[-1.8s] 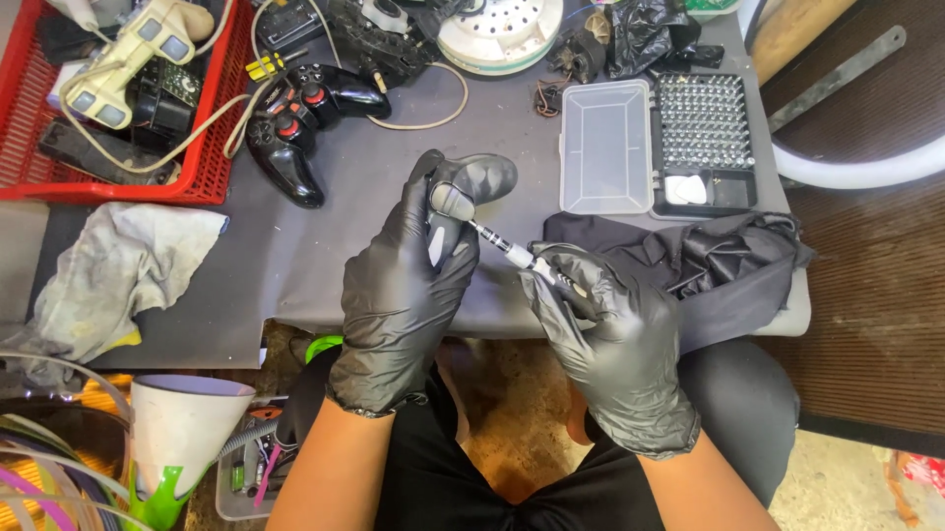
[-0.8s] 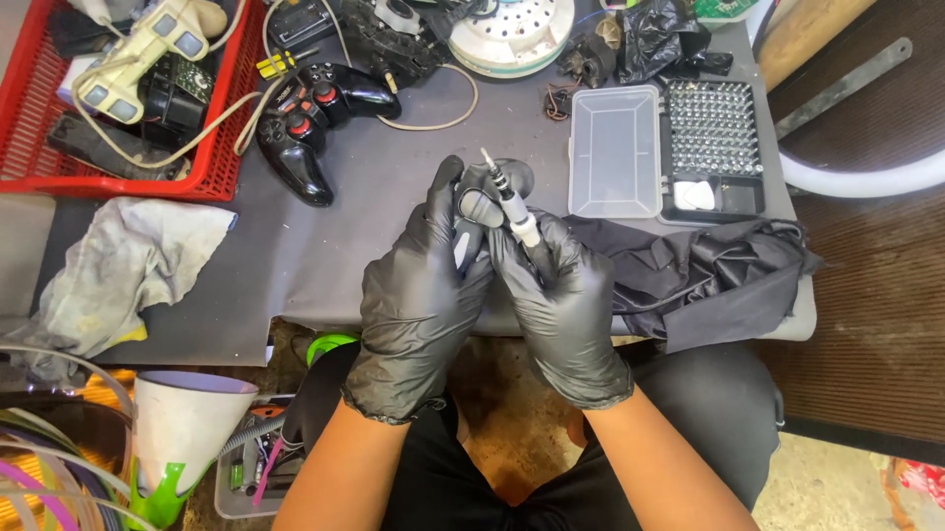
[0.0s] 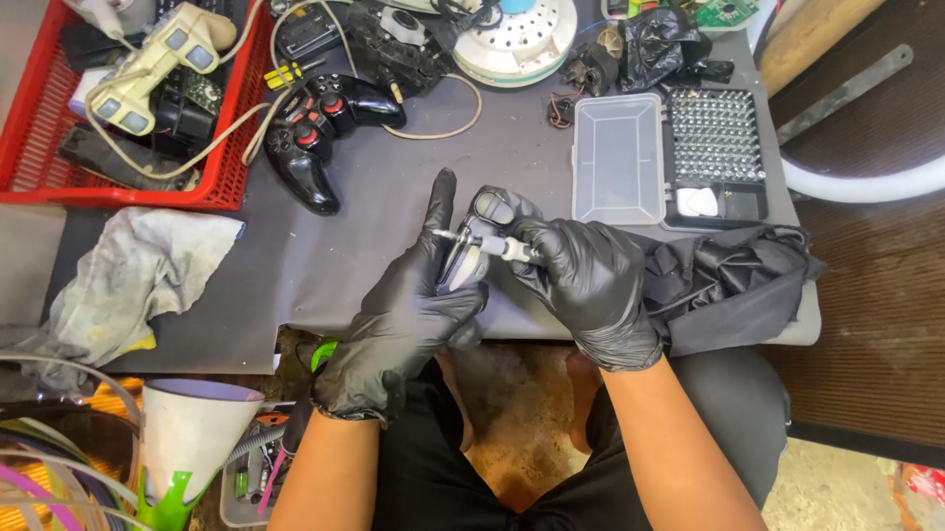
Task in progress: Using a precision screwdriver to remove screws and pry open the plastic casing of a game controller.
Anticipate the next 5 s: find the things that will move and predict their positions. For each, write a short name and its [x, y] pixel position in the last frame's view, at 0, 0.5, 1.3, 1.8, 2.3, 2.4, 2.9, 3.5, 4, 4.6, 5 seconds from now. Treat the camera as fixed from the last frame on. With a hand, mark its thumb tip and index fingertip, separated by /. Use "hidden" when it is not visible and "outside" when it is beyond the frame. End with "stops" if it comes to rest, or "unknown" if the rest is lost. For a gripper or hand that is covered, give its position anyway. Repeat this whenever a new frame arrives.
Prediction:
dark grey game controller: [474, 260] [456, 234] [449, 242] [455, 248] [454, 251] [455, 252] [461, 258] [455, 254] [442, 238] [463, 236] [476, 251]
precision screwdriver: [515, 251] [530, 257] [538, 269] [540, 272] [543, 275] [543, 276] [549, 285] [549, 281] [534, 260] [571, 241] [531, 240]
left hand: [476, 285]/[439, 171] [477, 255]/[440, 182] [491, 254]/[449, 175] [491, 257]/[451, 181] [492, 254]/[450, 183] [492, 254]/[450, 183] [496, 256]/[453, 181] [449, 231]/[450, 170] [453, 245]/[424, 159] [475, 251]/[448, 159] [503, 248]/[465, 178]
right hand: [519, 239]/[537, 234] [540, 275]/[541, 252] [550, 285]/[551, 264] [555, 285]/[552, 270] [558, 283]/[553, 265] [556, 282]/[555, 258] [562, 296]/[551, 290] [547, 299]/[563, 269] [546, 273]/[549, 243] [523, 256]/[522, 233] [497, 252]/[508, 243]

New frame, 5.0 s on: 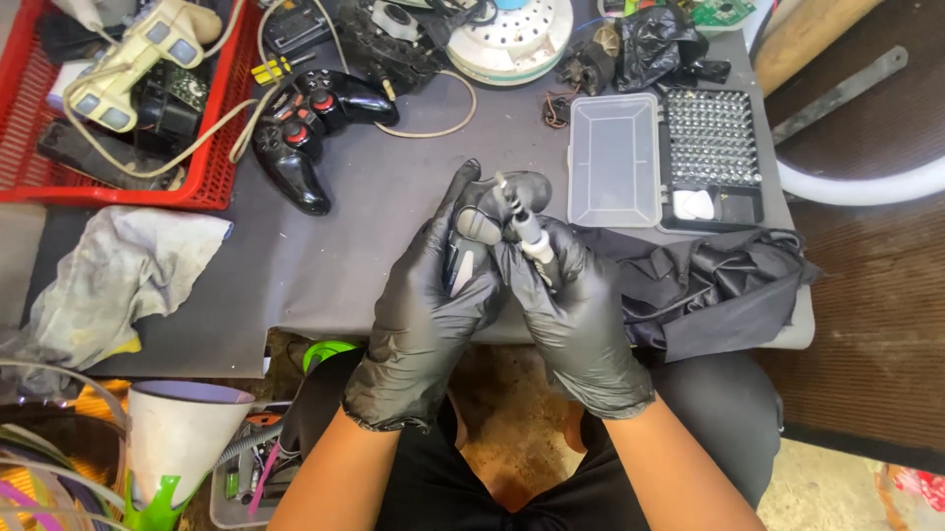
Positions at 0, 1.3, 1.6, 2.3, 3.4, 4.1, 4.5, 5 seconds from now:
dark grey game controller: [478, 251] [451, 216] [464, 212] [433, 247] [463, 274] [465, 278] [480, 285] [480, 284]
precision screwdriver: [534, 240] [575, 260] [588, 263] [571, 276] [579, 257] [580, 266] [584, 255] [596, 257]
left hand: [506, 248]/[468, 176] [415, 254]/[435, 218] [410, 266]/[499, 278] [437, 252]/[417, 205] [496, 287]/[454, 211] [485, 289]/[449, 217] [497, 305]/[463, 229] [496, 301]/[472, 229]
right hand: [500, 252]/[511, 242] [543, 273]/[533, 280] [561, 296]/[559, 259] [536, 270]/[535, 295] [537, 259]/[550, 259] [560, 273]/[591, 246] [580, 278]/[594, 243] [574, 268]/[588, 236]

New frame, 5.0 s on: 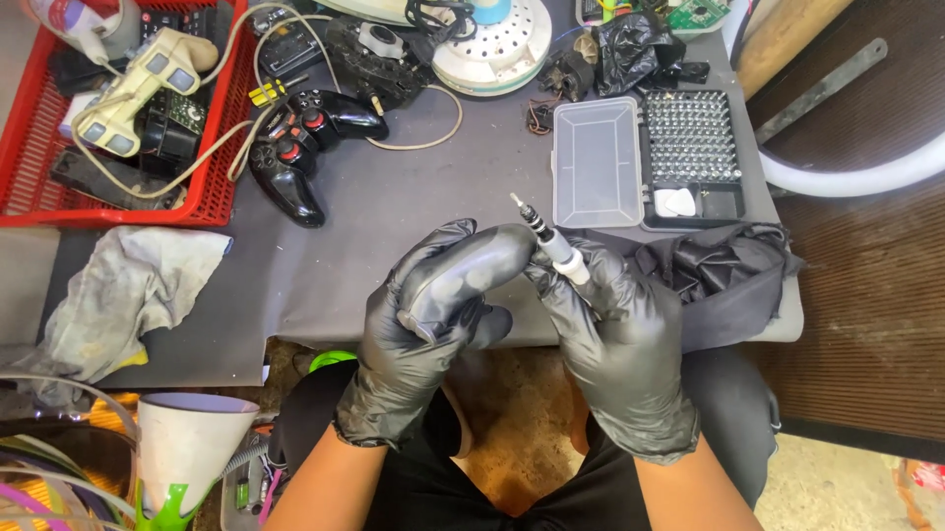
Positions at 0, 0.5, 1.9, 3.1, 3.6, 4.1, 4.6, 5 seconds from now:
dark grey game controller: [459, 292] [462, 295] [462, 298] [460, 331] [470, 330] [472, 328] [481, 357] [480, 360]
precision screwdriver: [569, 261] [573, 267] [566, 282] [605, 269] [596, 292] [596, 301] [623, 285] [613, 285]
left hand: [477, 307]/[451, 239] [487, 307]/[452, 239] [505, 321]/[509, 262] [435, 316]/[452, 258] [452, 320]/[472, 267] [459, 323]/[459, 263] [470, 329]/[479, 271] [489, 348]/[490, 288]
right hand: [548, 272]/[560, 241] [539, 278]/[558, 251] [539, 279]/[557, 275] [580, 293]/[585, 263] [556, 310]/[561, 289] [542, 295]/[558, 287] [578, 288]/[582, 281] [567, 302]/[564, 296]

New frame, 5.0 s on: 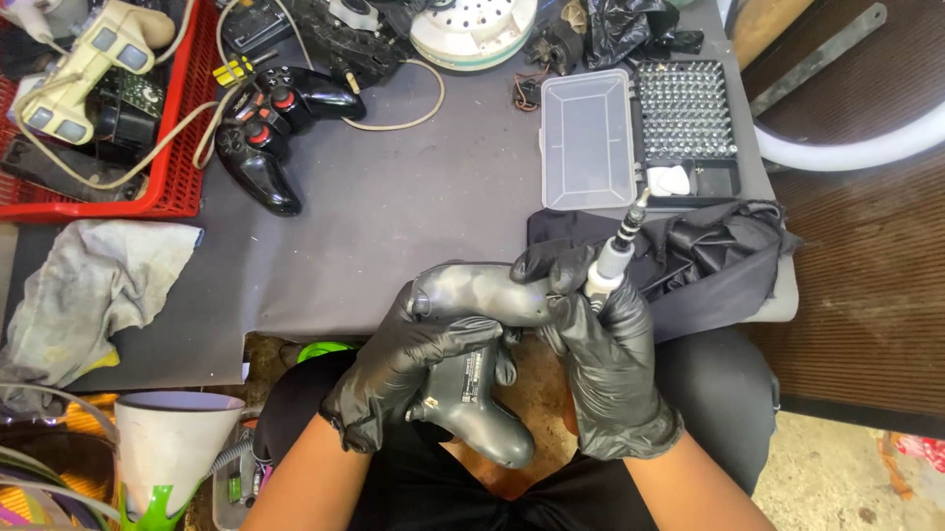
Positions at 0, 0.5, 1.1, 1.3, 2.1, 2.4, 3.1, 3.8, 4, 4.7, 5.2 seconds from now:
dark grey game controller: [468, 354] [464, 352] [469, 339] [471, 338] [472, 331] [469, 324] [467, 303] [474, 320] stops
precision screwdriver: [607, 273] [603, 279] [600, 259] [597, 259] [602, 290] [592, 302] [576, 295] [578, 283] [576, 283] [576, 267] [580, 265]
left hand: [478, 340]/[479, 277] [470, 315]/[481, 286] [443, 310]/[465, 263] [436, 307]/[461, 273] [485, 286]/[495, 261] [480, 289]/[485, 260] [445, 304]/[458, 250] [453, 300]/[461, 251] [447, 299]/[454, 252] [448, 289]/[449, 249] [451, 288]/[448, 251]
right hand: [558, 292]/[555, 285] [556, 302]/[550, 287] [544, 287]/[547, 280] [547, 290]/[551, 285] [555, 285]/[559, 278] [549, 286]/[560, 276] [538, 284]/[558, 272] [534, 279]/[553, 261] [533, 279]/[552, 259] [526, 274]/[542, 266] [557, 274]/[546, 250]

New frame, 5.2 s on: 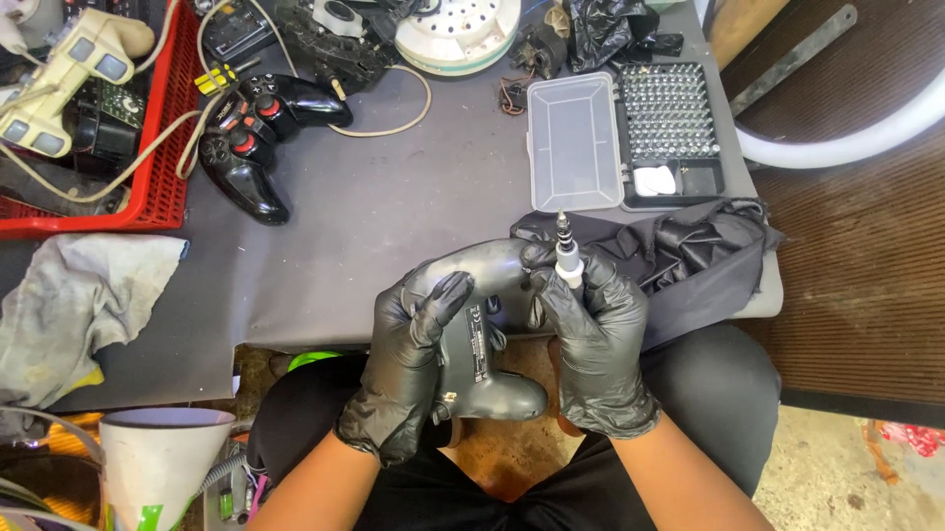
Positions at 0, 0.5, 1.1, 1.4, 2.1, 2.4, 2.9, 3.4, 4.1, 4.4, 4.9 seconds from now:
dark grey game controller: [468, 324] [395, 288] [352, 277] [363, 275] [373, 277] [375, 281] [381, 283] [382, 282] [381, 282] [380, 282] [388, 276]
precision screwdriver: [570, 267] [547, 258] [506, 274] [519, 277] [526, 279] [526, 281] [532, 282] [535, 280] [533, 282] [533, 280] [536, 275]
left hand: [442, 294]/[437, 257] [352, 272]/[370, 243] [282, 281]/[335, 233] [328, 287]/[335, 251] [387, 288]/[340, 253] [398, 289]/[338, 249] [324, 294]/[351, 251] [338, 289]/[346, 252] [334, 298]/[345, 263] [377, 295]/[347, 258] [400, 278]/[352, 248]
right hand: [547, 276]/[536, 253] [532, 277]/[535, 225] [517, 282]/[520, 257] [525, 282]/[522, 259] [541, 296]/[529, 282] [528, 298]/[524, 284] [544, 293]/[543, 285] [544, 316]/[558, 276] [530, 316]/[551, 261] [541, 310]/[546, 273] [546, 291]/[543, 260]

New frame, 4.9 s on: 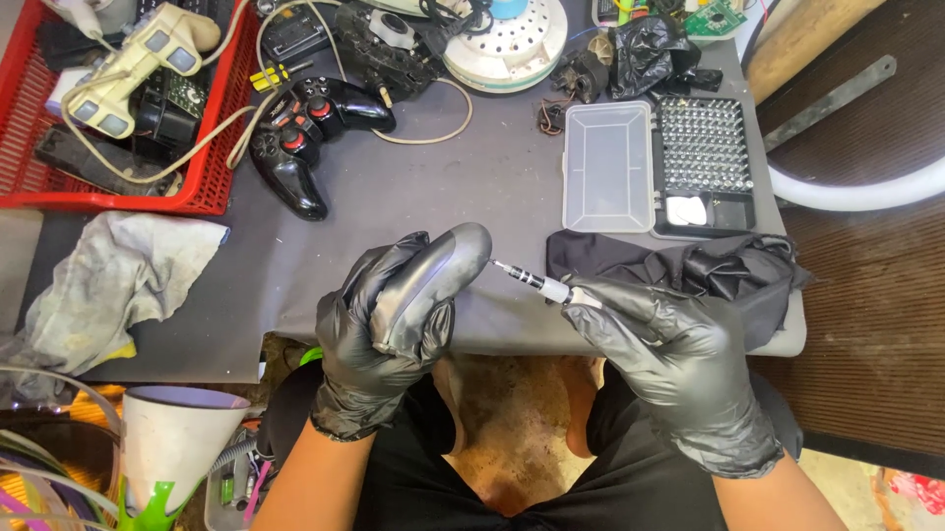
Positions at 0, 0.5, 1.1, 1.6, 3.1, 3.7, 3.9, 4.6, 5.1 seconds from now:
dark grey game controller: [430, 285] [432, 282] [435, 285] [437, 286] [438, 297] [433, 302] stops
precision screwdriver: [573, 296] [572, 299] [581, 294] [582, 296] [576, 313] [571, 319] [573, 310] [568, 320] [564, 322]
left hand: [440, 287]/[400, 255] [439, 279]/[403, 253] [448, 284]/[408, 253] [444, 291]/[418, 256] [447, 301]/[425, 265] [442, 307]/[418, 264] [438, 300]/[423, 265] [438, 309]/[409, 265] [443, 308]/[409, 264]
right hand: [582, 313]/[581, 283] [593, 331]/[582, 299] [594, 328]/[611, 296] [596, 324]/[605, 289] [593, 321]/[576, 313] [589, 332]/[575, 313] [578, 340]/[581, 308] [586, 357]/[583, 315] [569, 338]/[562, 318]

